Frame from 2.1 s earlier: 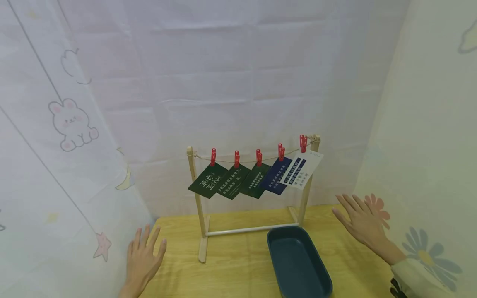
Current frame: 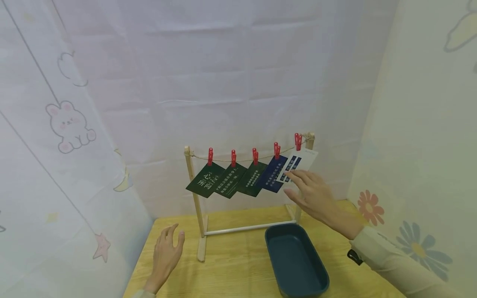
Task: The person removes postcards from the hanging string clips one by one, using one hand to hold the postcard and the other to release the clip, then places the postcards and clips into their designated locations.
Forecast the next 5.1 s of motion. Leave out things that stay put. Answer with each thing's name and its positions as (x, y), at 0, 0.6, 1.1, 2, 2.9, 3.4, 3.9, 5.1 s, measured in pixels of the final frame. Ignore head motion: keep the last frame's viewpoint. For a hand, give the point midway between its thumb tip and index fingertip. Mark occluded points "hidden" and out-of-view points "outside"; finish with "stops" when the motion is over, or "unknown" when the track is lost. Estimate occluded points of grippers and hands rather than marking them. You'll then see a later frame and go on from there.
left hand: (184, 229) (185, 223) (188, 215) (190, 203) (187, 188) (195, 188) (193, 189) (198, 188)
right hand: (290, 182) (268, 178) (251, 172) (221, 157) (208, 155) stops

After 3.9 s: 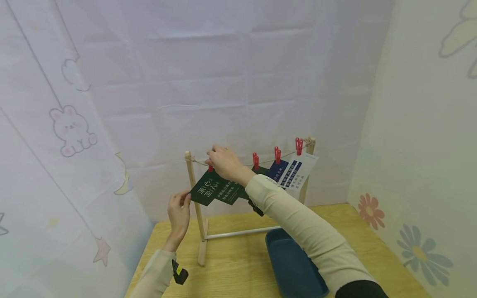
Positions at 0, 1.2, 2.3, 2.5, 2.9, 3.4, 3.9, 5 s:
left hand: (194, 194) (199, 194) (200, 195) (200, 195) (200, 195) (199, 197) (199, 200) (198, 205)
right hand: (211, 160) (211, 160) (213, 160) (214, 159) (215, 158) (214, 156) (215, 159) (220, 169)

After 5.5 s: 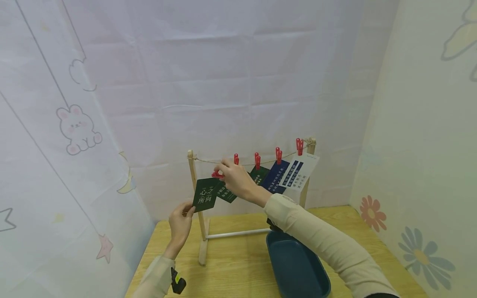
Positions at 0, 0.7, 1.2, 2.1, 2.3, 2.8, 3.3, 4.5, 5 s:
green postcard with four large characters: (206, 195) (203, 200) (202, 205) (208, 216) (209, 218) (211, 223) (215, 232) (226, 251) (229, 262)
red plastic clip: (218, 175) (228, 191) (234, 202) (249, 211) (253, 213) (260, 218) (267, 226) (279, 241) (281, 244)
left hand: (199, 206) (196, 213) (195, 219) (202, 231) (203, 233) (206, 239) (210, 246) (220, 266) (223, 277)
right hand: (223, 175) (237, 189) (241, 201) (256, 211) (260, 214) (269, 219) (274, 227) (288, 243) (290, 247)

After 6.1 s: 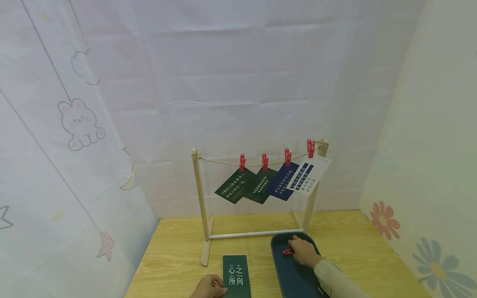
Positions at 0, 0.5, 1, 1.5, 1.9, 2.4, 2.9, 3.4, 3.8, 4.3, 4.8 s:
left hand: (230, 291) (229, 292) (228, 292) (228, 283) (229, 271) (225, 248) (222, 229) (216, 208) (216, 197) (221, 190) (226, 193)
right hand: (299, 254) (298, 254) (299, 255) (299, 250) (296, 241) (293, 227) (287, 217) (283, 211) (276, 203) (257, 183) (243, 165)

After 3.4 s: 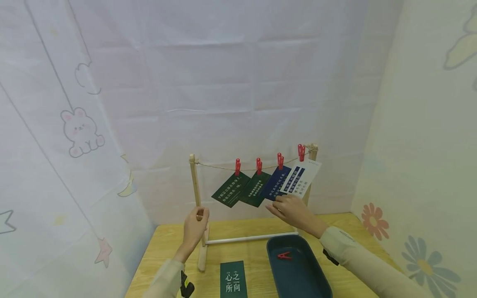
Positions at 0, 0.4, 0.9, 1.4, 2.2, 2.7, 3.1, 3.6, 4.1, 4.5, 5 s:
left hand: (213, 211) (213, 200) (218, 193) (223, 196) (224, 200) stops
right hand: (277, 212) (270, 204) (252, 185) (239, 168) (237, 164) (237, 166) (238, 169) (239, 169) (241, 168) stops

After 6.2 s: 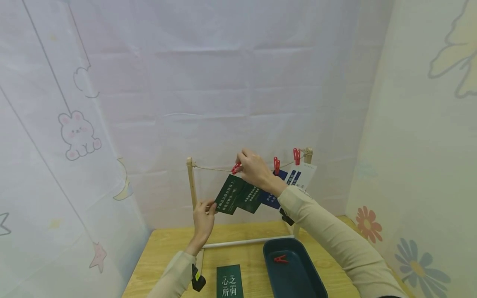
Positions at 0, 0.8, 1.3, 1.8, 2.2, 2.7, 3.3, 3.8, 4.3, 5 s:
green postcard with two text lines: (231, 195) (228, 196) (227, 198) (226, 199) (224, 201) (223, 207) (223, 213) (222, 222) (223, 231) (223, 246)
red plastic clip: (236, 167) (237, 173) (238, 177) (240, 182) (240, 189) (241, 198) (246, 207) (250, 215) (260, 225) (271, 244)
left hand: (221, 205) (220, 208) (219, 210) (218, 212) (216, 215) (216, 221) (215, 228) (216, 236) (216, 248) (218, 266)
right hand: (243, 167) (244, 174) (245, 179) (246, 183) (247, 190) (247, 197) (252, 209) (257, 217) (268, 227) (279, 247)

